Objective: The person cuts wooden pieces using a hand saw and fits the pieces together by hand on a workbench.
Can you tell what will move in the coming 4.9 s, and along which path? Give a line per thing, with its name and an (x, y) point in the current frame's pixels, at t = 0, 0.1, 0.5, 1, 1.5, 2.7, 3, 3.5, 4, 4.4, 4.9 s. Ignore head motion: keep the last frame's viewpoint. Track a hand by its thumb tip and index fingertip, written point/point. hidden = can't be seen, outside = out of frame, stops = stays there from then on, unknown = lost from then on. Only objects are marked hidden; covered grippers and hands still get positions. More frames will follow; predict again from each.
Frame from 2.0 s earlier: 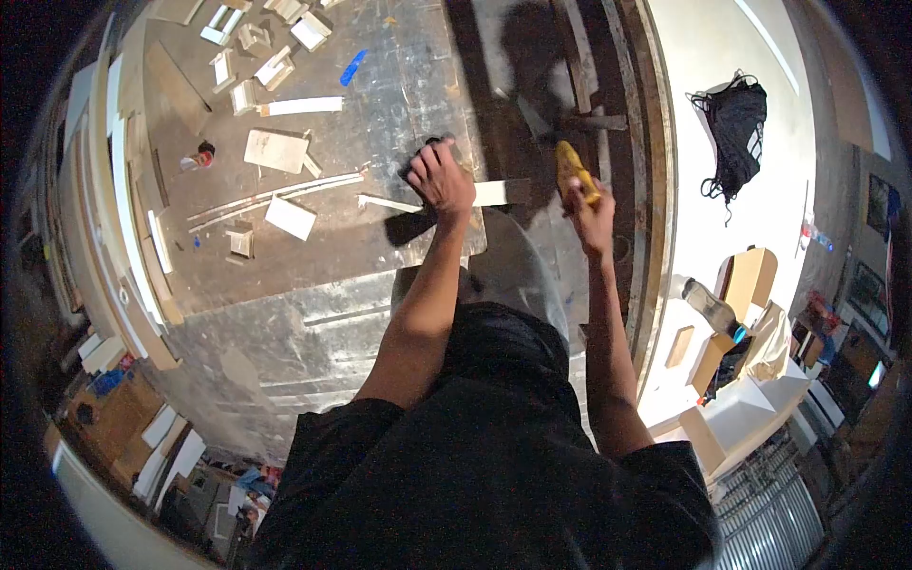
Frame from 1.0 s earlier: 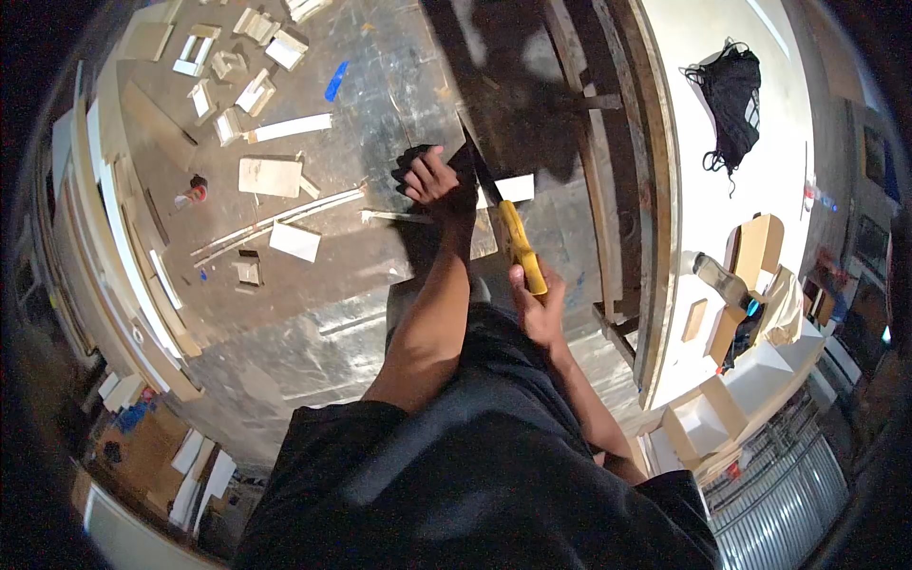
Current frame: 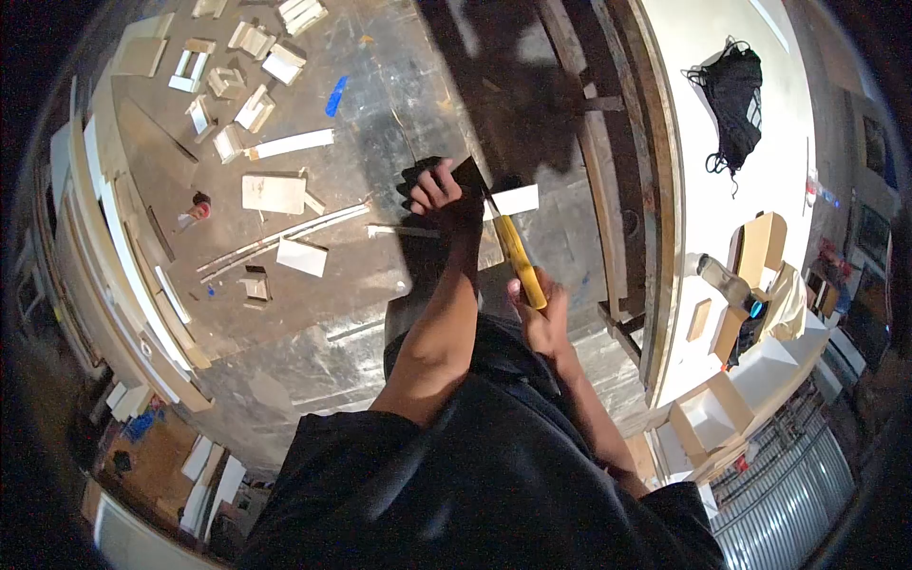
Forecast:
hand saw with yellow handle: (499, 217) (499, 219) (502, 217) (509, 228) (509, 231) (508, 232) (503, 223) (514, 240) (503, 220) (517, 251) (515, 239)
right hand: (509, 279)/(513, 285) (508, 280)/(513, 288) (511, 277)/(513, 280) (519, 291)/(522, 301) (519, 290)/(520, 299) (517, 294)/(521, 305) (514, 278)/(516, 284) (520, 295)/(522, 300) (510, 283)/(513, 281) (527, 317)/(527, 315) (524, 303)/(528, 309)

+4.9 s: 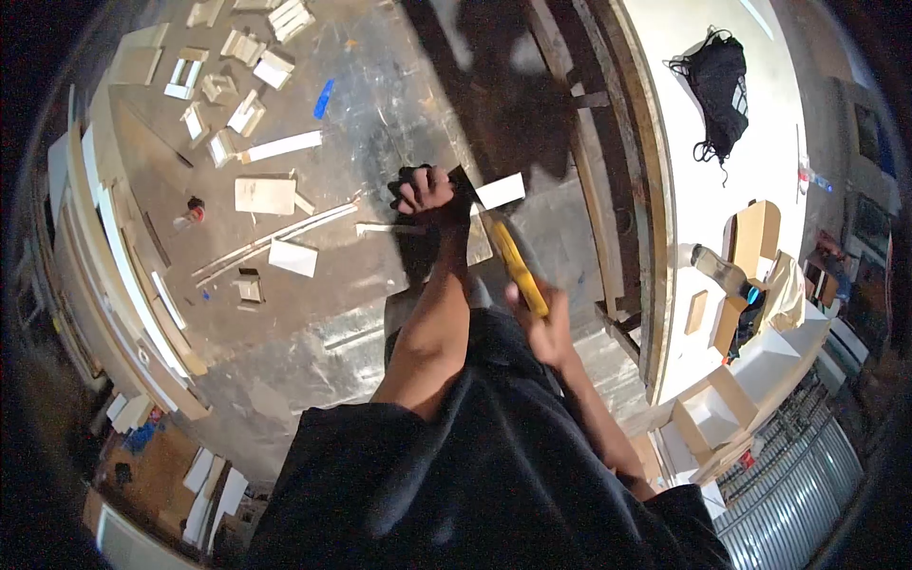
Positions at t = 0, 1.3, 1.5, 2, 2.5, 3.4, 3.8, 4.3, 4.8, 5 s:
hand saw with yellow handle: (497, 225) (498, 232) (493, 219) (500, 228) (489, 210) (498, 223) (512, 246) (582, 163) (492, 155) (491, 155)
right hand: (509, 288)/(514, 296) (504, 285)/(508, 292) (505, 275)/(509, 282) (513, 287)/(513, 290) (503, 273)/(506, 274) (509, 279)/(513, 285) (527, 322)/(532, 320) (563, 223)/(573, 231) (506, 169)/(509, 182) (501, 171)/(502, 181)

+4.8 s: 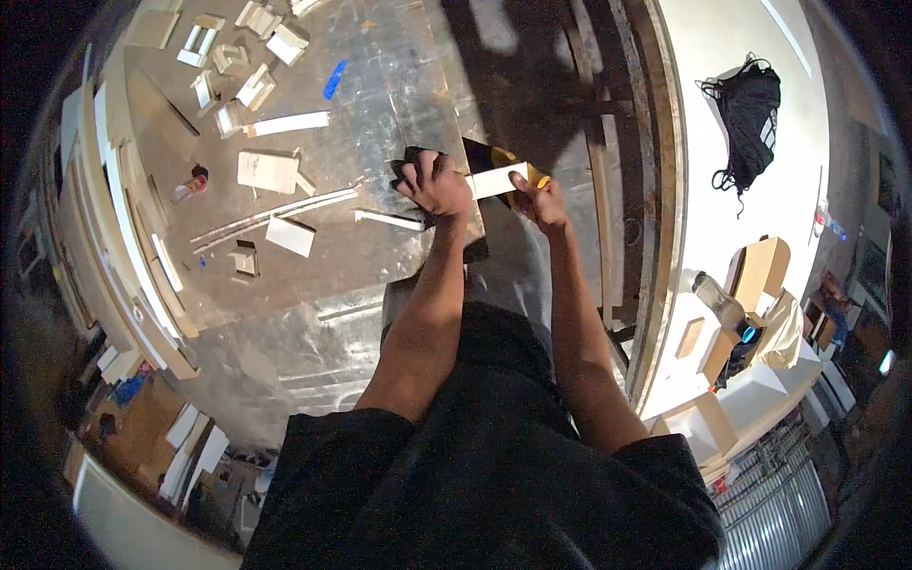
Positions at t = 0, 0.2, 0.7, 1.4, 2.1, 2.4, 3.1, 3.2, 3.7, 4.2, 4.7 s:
hand saw with yellow handle: (502, 157) (501, 155) (546, 219) (551, 213) (511, 207) (496, 208) (507, 190) (510, 186) (517, 180) (545, 178) (504, 216)
flat pale wooden strip: (494, 182) (494, 182) (519, 218) (518, 219) (475, 220) (460, 221) (476, 216) (479, 211) stops
small square wooden piece: hidden hidden (468, 190) (435, 194) (420, 199) (420, 202) (455, 224) (459, 220) (470, 214) (470, 214) (465, 208)
left hand: (449, 170)/(450, 166) (450, 169)/(451, 165) (451, 169)/(450, 164) (448, 195)/(434, 180) (403, 201)/(387, 181) (423, 215)/(412, 192) (456, 238)/(456, 210) (458, 233)/(460, 205) (467, 228)/(468, 199) (468, 225)/(467, 199) (450, 201)/(449, 183)
right hand: (514, 174)/(515, 186) (509, 174)/(509, 184) (534, 212)/(531, 220) (534, 213)/(539, 225) (489, 219)/(499, 230) (473, 217)/(478, 220) (484, 208)/(490, 219) (491, 202)/(495, 214) (498, 201)/(501, 208) (533, 199)/(534, 216) (516, 264)/(512, 280)

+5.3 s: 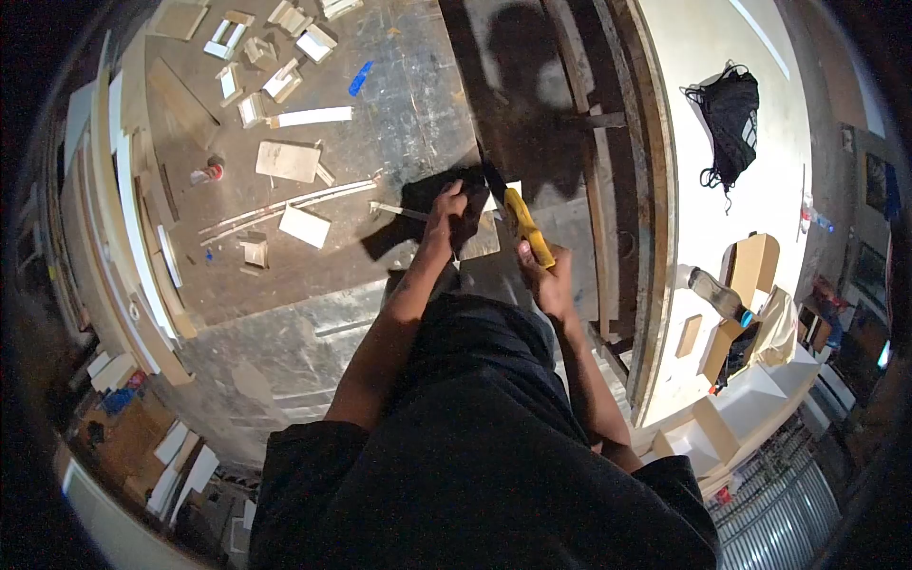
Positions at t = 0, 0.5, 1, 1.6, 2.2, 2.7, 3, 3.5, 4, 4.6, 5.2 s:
hand saw with yellow handle: (509, 197) (505, 197) (502, 198) (503, 194) (508, 198) (512, 200) (513, 209) (511, 209) (512, 205) (518, 217) (517, 220)
left hand: (470, 207)/(468, 200) (469, 197)/(463, 181) (446, 199)/(438, 162) (468, 170)/(467, 167) (468, 166)/(465, 164) (473, 165)/(470, 162) (471, 167)/(469, 164) (470, 170)/(468, 166) (473, 169)/(467, 163) (467, 167)/(465, 166) (472, 177)/(467, 170)
right hand: (519, 244)/(525, 265) (510, 246)/(514, 265) (508, 247)/(513, 268) (509, 243)/(510, 263) (515, 247)/(517, 272) (517, 245)/(519, 274) (519, 260)/(524, 288) (518, 264)/(522, 279) (516, 261)/(518, 278) (526, 268)/(524, 285) (520, 281)/(520, 292)

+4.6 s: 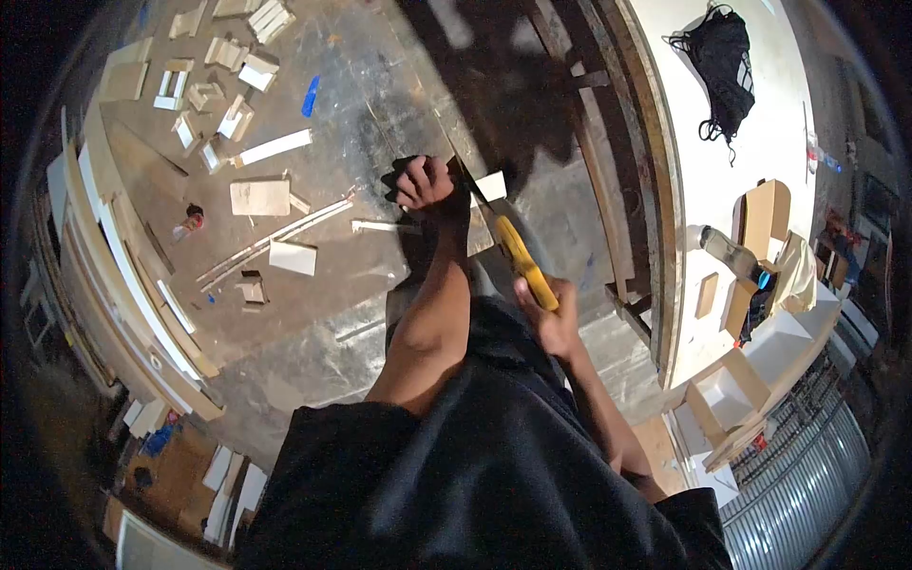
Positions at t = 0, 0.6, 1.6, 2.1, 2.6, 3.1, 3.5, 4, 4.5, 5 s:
hand saw with yellow handle: (499, 222) (498, 227) (498, 219) (511, 231) (520, 250) (512, 244) (526, 254) (519, 252) (513, 234) (568, 249)
right hand: (514, 279)/(516, 294) (509, 295)/(513, 303) (502, 292)/(512, 301) (521, 292)/(523, 303) (525, 316)/(531, 331) (513, 312)/(519, 321) (534, 323)/(537, 337) (524, 315)/(529, 328) (513, 301)/(521, 310) (567, 333)/(568, 339)

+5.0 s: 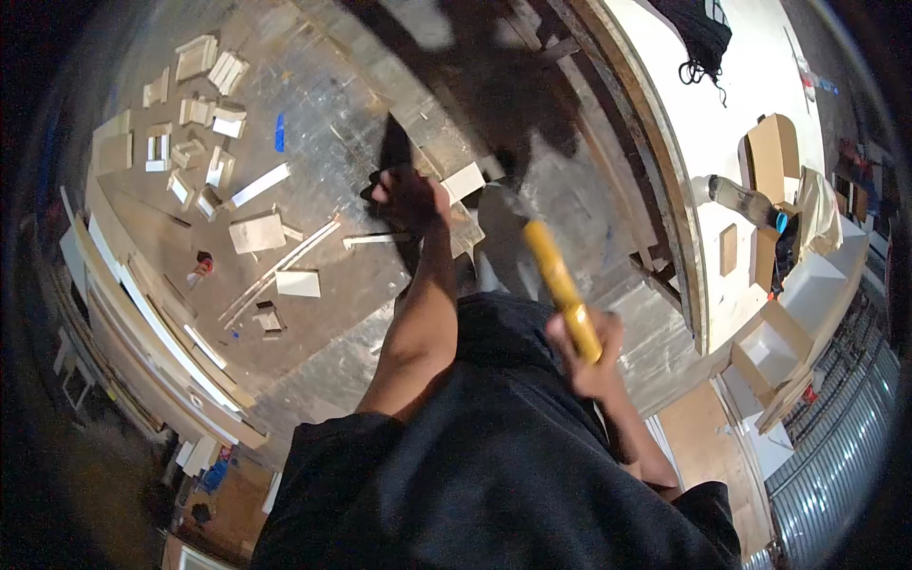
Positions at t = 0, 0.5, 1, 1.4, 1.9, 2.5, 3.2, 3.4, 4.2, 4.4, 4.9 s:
hand saw with yellow handle: (530, 228) (460, 161) (459, 158) (523, 176) (469, 155) (476, 180) (392, 183) (354, 211) (364, 190) (353, 156) (368, 135)
flat pale wooden strip: hidden (457, 183) (459, 182) (507, 186) (469, 182) (484, 203) (400, 242) (357, 276) (340, 275) (333, 288) (301, 267)
small square wooden piece: hidden (394, 221) (394, 221) (394, 221) hidden hidden (335, 274) hidden hidden hidden (333, 280)
small square wooden piece: hidden hidden hidden (453, 194) (430, 190) stops
right hand: (541, 318)/(550, 323) (456, 178)/(477, 188) (459, 173)/(473, 188) (507, 179)/(505, 180) (469, 176)/(487, 189) (484, 197)/(491, 206) (409, 254)/(409, 242) (373, 277)/(375, 267) (397, 262)/(389, 246) (422, 227)/(402, 204) (433, 198)/(430, 186)

